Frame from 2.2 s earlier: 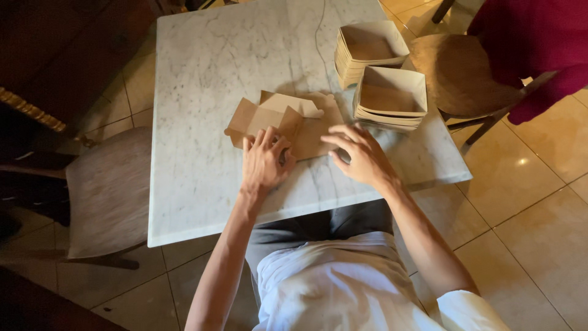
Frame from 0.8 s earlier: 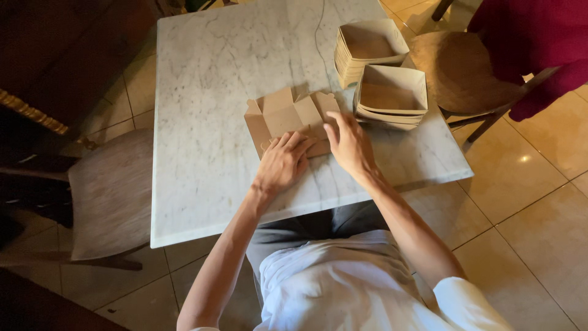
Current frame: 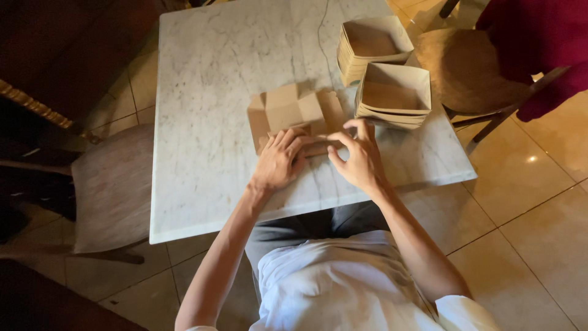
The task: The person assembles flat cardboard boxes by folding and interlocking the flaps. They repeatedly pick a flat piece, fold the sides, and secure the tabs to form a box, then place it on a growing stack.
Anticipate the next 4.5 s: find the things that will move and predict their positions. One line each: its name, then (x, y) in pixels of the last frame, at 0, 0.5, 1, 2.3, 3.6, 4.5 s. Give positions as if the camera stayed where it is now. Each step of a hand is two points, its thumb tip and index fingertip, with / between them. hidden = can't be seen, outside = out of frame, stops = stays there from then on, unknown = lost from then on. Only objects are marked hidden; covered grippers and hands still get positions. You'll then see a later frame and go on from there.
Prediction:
brown cardboard food tray: (288, 120) (291, 117) (302, 114) (316, 131) (311, 115) (323, 94)
left hand: (303, 156)/(309, 143) (288, 136)/(285, 133) (300, 114)/(301, 111) (310, 117)/(291, 108) (309, 108)/(305, 106) (300, 92)/(291, 85)
right hand: (333, 149)/(331, 137) (323, 144)/(326, 142) (322, 108)/(330, 103) (333, 124)/(326, 120) (340, 103)/(335, 107) (343, 95)/(352, 65)

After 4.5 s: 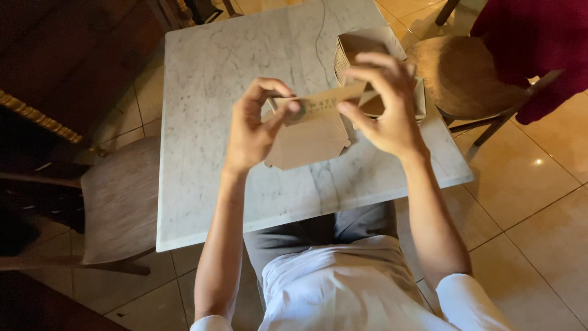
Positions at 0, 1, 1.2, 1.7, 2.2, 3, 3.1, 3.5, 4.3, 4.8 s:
brown cardboard food tray: (319, 103) (321, 109) (320, 111) (319, 114) (319, 122) (319, 126) (320, 126) (318, 121) stops
left hand: (297, 102)/(289, 96) (298, 102)/(303, 104) (295, 101)/(301, 108) (315, 113)/(304, 96) (311, 120)/(304, 92) (312, 128)/(309, 98) (313, 124)/(310, 98) (307, 117)/(302, 98) (307, 99)/(310, 108) (315, 98)/(313, 110)
right hand: (339, 103)/(346, 75) (334, 99)/(335, 92) (332, 102)/(327, 90) (326, 109)/(314, 103) (321, 108)/(322, 110) (322, 111)/(319, 120) (323, 111)/(319, 119) (322, 112)/(317, 97) (338, 104)/(336, 108) (331, 100)/(332, 112)

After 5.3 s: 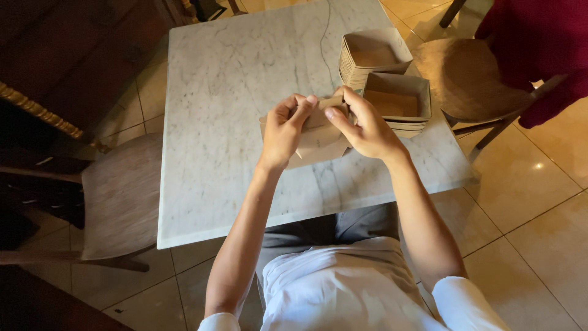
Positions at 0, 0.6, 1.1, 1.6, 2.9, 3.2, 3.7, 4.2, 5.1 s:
brown cardboard food tray: (321, 126) (321, 119) (325, 117) (324, 117) (321, 117) (325, 121) (321, 114) (330, 110) (324, 117)
left hand: (312, 97)/(314, 115) (315, 102)/(311, 120) (314, 105)/(308, 123) (318, 105)/(311, 120) (305, 109)/(307, 115) (286, 106)/(289, 112) (290, 106)/(285, 95) (303, 99)/(308, 107) (312, 110)/(303, 97)
right hand: (327, 113)/(332, 116) (325, 110)/(340, 121) (330, 114)/(337, 121) (331, 116)/(331, 121) (327, 103)/(319, 103) (369, 109)/(337, 92) (350, 113)/(351, 97) (325, 115)/(330, 91) (320, 106)/(321, 115)

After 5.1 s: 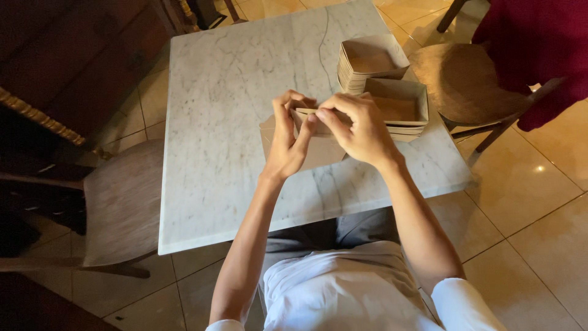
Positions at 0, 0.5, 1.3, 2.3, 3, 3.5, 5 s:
brown cardboard food tray: (323, 121) (324, 125) (324, 131) (327, 131) (327, 130) (326, 125) (390, 72)
left hand: (312, 115)/(302, 102) (313, 123)/(311, 106) (311, 135)/(311, 113) (312, 131)/(319, 112) (314, 129)/(314, 111) (316, 123)/(307, 105) (323, 122)/(322, 115)
right hand: (320, 110)/(320, 119) (321, 112)/(323, 124) (321, 116)/(321, 126) (323, 112)/(326, 125) (325, 114)/(329, 127) (334, 106)/(332, 119) (374, 106)/(371, 96)

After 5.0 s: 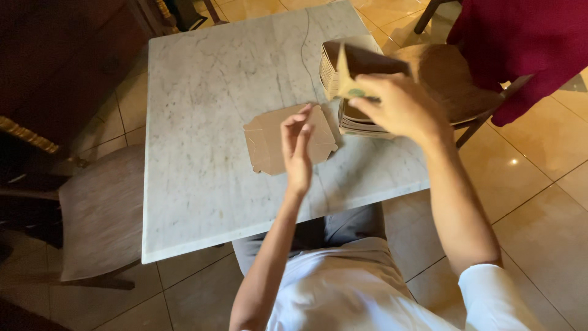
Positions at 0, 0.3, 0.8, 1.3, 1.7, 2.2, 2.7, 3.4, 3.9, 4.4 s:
brown cardboard food tray: (369, 74) (378, 88) (375, 96) (368, 96) stops
left hand: (306, 124)/(305, 117) (287, 151)/(275, 138) (291, 157)/(279, 144) (288, 156)/(278, 143) (290, 158)/(279, 144) (289, 156)/(278, 144) (288, 156)/(278, 143) (281, 171)/(283, 164) (275, 168)/(279, 165) (273, 154)/(275, 148)
right hand: (355, 108)/(352, 98) (366, 115)/(367, 121) (361, 116)/(360, 123) (353, 74)/(378, 59) (336, 98)/(377, 57) (333, 101)/(383, 69) (328, 101)/(372, 57) (306, 167)/(305, 163) (307, 168)/(309, 165) (297, 145)/(294, 136)

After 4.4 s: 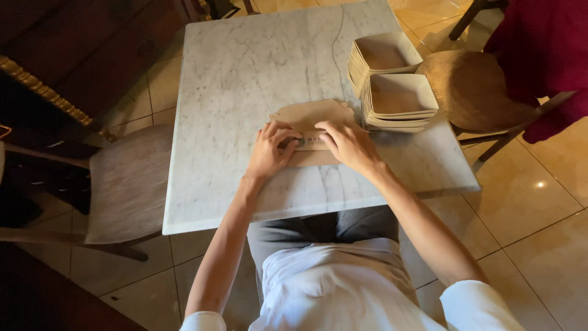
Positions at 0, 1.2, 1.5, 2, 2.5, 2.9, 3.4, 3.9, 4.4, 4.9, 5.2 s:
left hand: (297, 143)/(300, 138) (296, 150)/(296, 131) (296, 154)/(293, 137) (287, 151)/(288, 151) (296, 158)/(287, 154) (299, 153)/(298, 142) (299, 156)/(299, 149) (299, 156)/(300, 150) (297, 176)/(290, 145) (294, 174)/(293, 153) (289, 148)/(286, 148)
right hand: (322, 137)/(319, 128) (343, 154)/(349, 125) (334, 156)/(338, 155) (312, 170)/(309, 152) (322, 149)/(323, 149) (320, 143)/(328, 132) (300, 166)/(304, 144) (322, 165)/(323, 144) (312, 155)/(317, 146) (319, 163)/(323, 160) (317, 165)/(315, 154)

